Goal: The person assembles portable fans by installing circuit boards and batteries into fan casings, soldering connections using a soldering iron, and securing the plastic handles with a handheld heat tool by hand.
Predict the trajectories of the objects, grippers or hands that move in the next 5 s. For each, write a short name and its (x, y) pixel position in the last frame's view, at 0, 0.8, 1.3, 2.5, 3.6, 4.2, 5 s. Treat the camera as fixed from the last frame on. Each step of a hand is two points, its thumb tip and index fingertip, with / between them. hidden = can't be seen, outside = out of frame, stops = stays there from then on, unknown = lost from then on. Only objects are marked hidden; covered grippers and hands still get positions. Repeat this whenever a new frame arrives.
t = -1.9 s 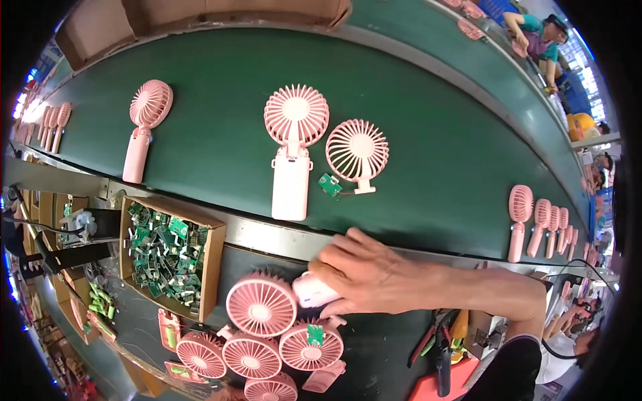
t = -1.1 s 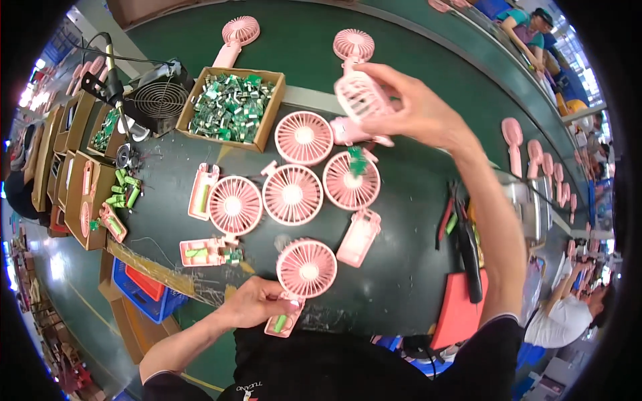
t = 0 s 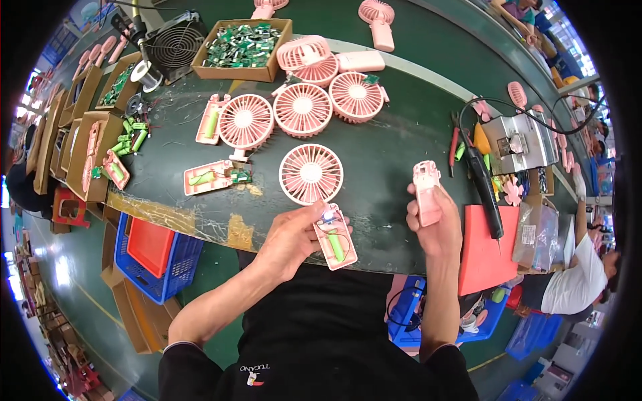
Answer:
pink handheld fan: (319, 197) (334, 186) (338, 188) (335, 183) (327, 197) (370, 185) (437, 116)
pink handle cover: (427, 192) (359, 214) (363, 218) (353, 212) (343, 243) (365, 225) (437, 142)
black electric screwdriver: (483, 189) (483, 189) (483, 189) (483, 189) (483, 189) (483, 189) (552, 158)
left hand: (320, 204)/(336, 212) (329, 185)/(352, 191) (347, 202)/(356, 196) (337, 191)/(341, 189) (330, 223)/(332, 204) (369, 235)/(373, 206) (437, 149)/(436, 133)
right hand: (437, 185)/(420, 175) (360, 225)/(364, 204) (355, 233)/(357, 215) (349, 222)/(368, 211) (327, 270)/(321, 265) (462, 188)/(484, 173) (573, 149)/(548, 113)

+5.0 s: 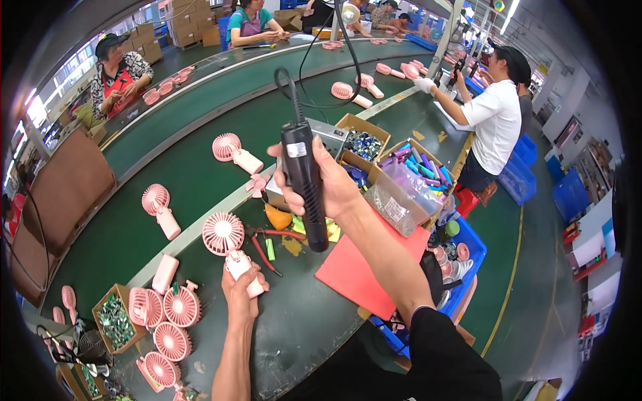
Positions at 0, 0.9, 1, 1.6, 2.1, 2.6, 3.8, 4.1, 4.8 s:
pink handheld fan: (231, 251) (216, 235) (211, 237) (208, 238) (202, 240) (228, 206) (205, 238) (204, 242) (227, 262)
pink handle cover: (244, 274) (229, 260) (224, 261) (223, 264) (219, 266) hidden (221, 260) (220, 263) (232, 271)
black electric screwdriver: (305, 185) (290, 138) (291, 145) (244, 199) (236, 201) (204, 240) (271, 167) (258, 187) (203, 206)
left hand: (254, 270)/(245, 257) (244, 269)/(238, 252) (244, 271)/(238, 254) (259, 271)/(253, 250) (258, 271)/(251, 252) (255, 274)/(261, 271) (247, 265)/(241, 252) (249, 266)/(242, 254) (240, 276)/(238, 264)
right hand: (321, 134)/(270, 150) (267, 131)/(271, 123) (270, 122)/(271, 121) (219, 203)/(218, 164) (214, 201)/(213, 168) (188, 261)/(186, 225) (252, 139)/(239, 134) (219, 192)/(222, 162) (184, 229)/(195, 200)

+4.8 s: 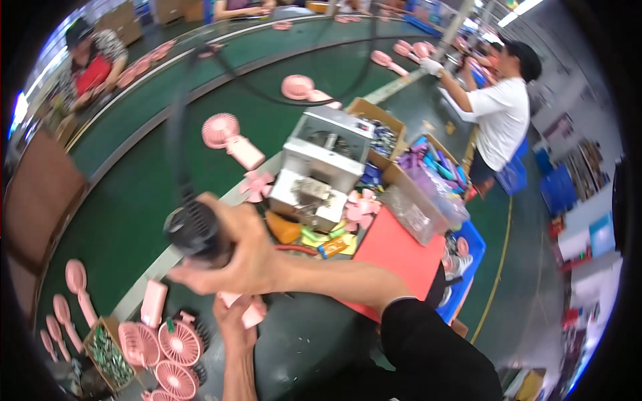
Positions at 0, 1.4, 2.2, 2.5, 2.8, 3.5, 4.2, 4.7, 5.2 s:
pink handheld fan: (241, 304) (239, 289) (225, 277) (219, 254) (206, 134) stops
pink handheld fan: (145, 327) (145, 327) (145, 327) (145, 327) (145, 327) (145, 327) (245, 336) (269, 366) (262, 384)
pink handle cover: (246, 309) (257, 313) (254, 299) (249, 274) (212, 148) stops
pink handle cover: (154, 303) (154, 303) (154, 303) (154, 303) (154, 303) (157, 308) (269, 355) (293, 379) (283, 391)
black electric screwdriver: (201, 233) (312, 252) stops
left hand: (248, 298)/(244, 281) (282, 330)/(229, 305) (258, 337)/(249, 331) (258, 340)/(248, 333) (264, 338)/(254, 330) (260, 336)/(252, 328) (253, 336)/(248, 333) (268, 374)/(264, 370) (280, 394)/(268, 386)
right hand: (178, 277)/(188, 229) (253, 326)/(242, 312) (234, 307)/(226, 296) (224, 278)/(219, 273) (196, 171)/(202, 154) (176, 294)/(155, 292) (260, 342)/(245, 316) (283, 364)/(261, 343) (275, 373)/(257, 353)

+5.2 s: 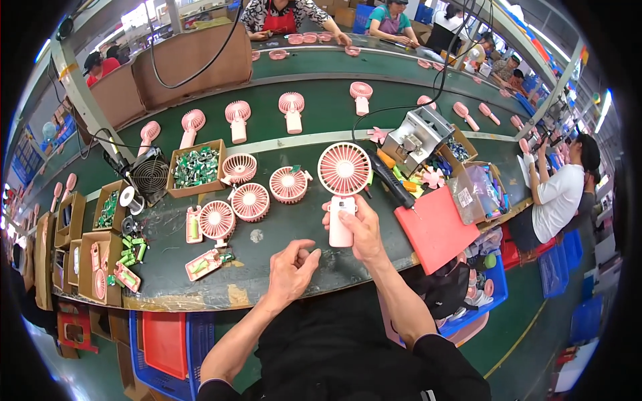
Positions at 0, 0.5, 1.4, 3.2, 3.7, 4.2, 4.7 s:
pink handheld fan: (343, 191) (299, 202) (326, 193) (328, 195) (329, 197) (327, 199) (336, 210)
pink handle cover: (342, 222) (305, 230) (324, 222) (329, 224) (330, 225) (319, 226) (315, 228)
black electric screwdriver: (389, 178) (389, 178) (391, 166) (379, 173) (366, 176) (376, 163) (396, 188)
left hand: (319, 256)/(313, 245) (320, 241)/(314, 226) (336, 222)/(333, 209) (341, 226)/(340, 214) (343, 227)/(340, 216) (332, 226)/(328, 212) (316, 236)/(320, 205)
right hand: (342, 213)/(336, 198) (346, 209)/(347, 199) (407, 148)/(385, 136) (375, 167)/(374, 145) (351, 169)/(355, 152) (362, 153)/(370, 147) (340, 219)/(337, 190)

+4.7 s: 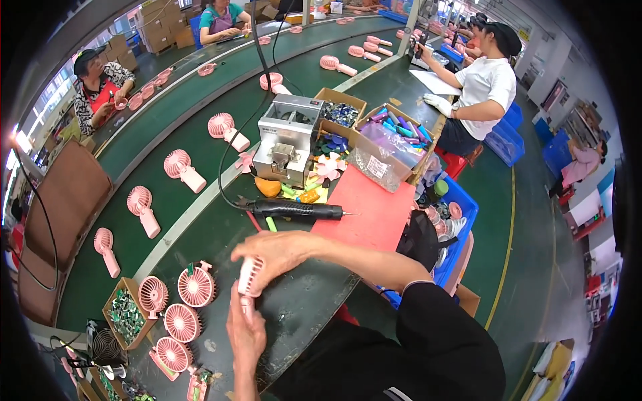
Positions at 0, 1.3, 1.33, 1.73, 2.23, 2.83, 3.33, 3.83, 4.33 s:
pink handheld fan: (249, 286) (262, 313) (262, 313) (274, 309) (269, 318) (254, 314) (253, 313) (265, 307) (270, 300)
pink handle cover: (247, 306) (258, 323) (258, 324) (231, 303) (224, 305) stops
left hand: (253, 312)/(235, 284) (260, 334)/(244, 330) (260, 335)/(245, 330) (259, 324)/(227, 308) (277, 345)/(266, 336) (277, 347)/(269, 334) (272, 345)/(253, 322) (276, 327)/(284, 327) (287, 324)/(292, 320)
right hand: (258, 294)/(239, 259) (294, 311)/(252, 305) (295, 312)/(253, 305) (304, 310)/(265, 300) (296, 311)/(254, 311) (278, 335)/(256, 335) (284, 327)/(265, 324) (284, 314)/(271, 314) (291, 319)/(285, 308)

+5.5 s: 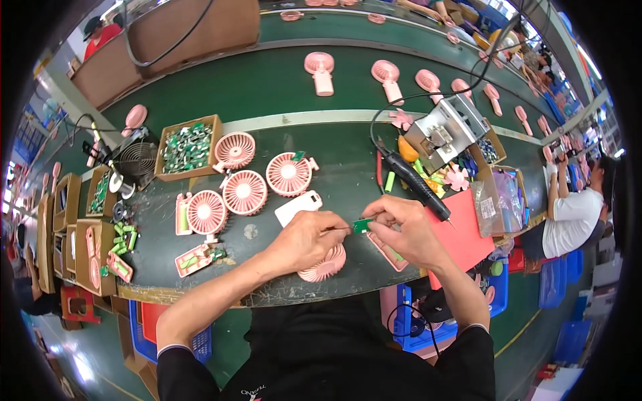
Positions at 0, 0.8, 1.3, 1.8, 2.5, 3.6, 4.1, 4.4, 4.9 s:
pink handheld fan: (329, 257) (246, 286) (218, 284) (163, 261) (184, 294) (191, 284) (164, 263) (157, 250) (154, 240)
left hand: (342, 236)/(345, 231) (255, 260)/(256, 256) (220, 254)/(224, 250) (190, 285)/(171, 278) (182, 314)/(192, 283) (186, 253)/(193, 250) (152, 231)/(160, 230) (145, 221)/(153, 222) (143, 213)/(150, 215)
right hand: (374, 227)/(371, 217) (285, 255)/(274, 244) (248, 252)/(230, 232) (183, 246)/(158, 236) (193, 257)/(157, 248) (189, 232)/(195, 231) (154, 221)/(162, 214) (152, 208)/(160, 206) (151, 201)/(158, 201)

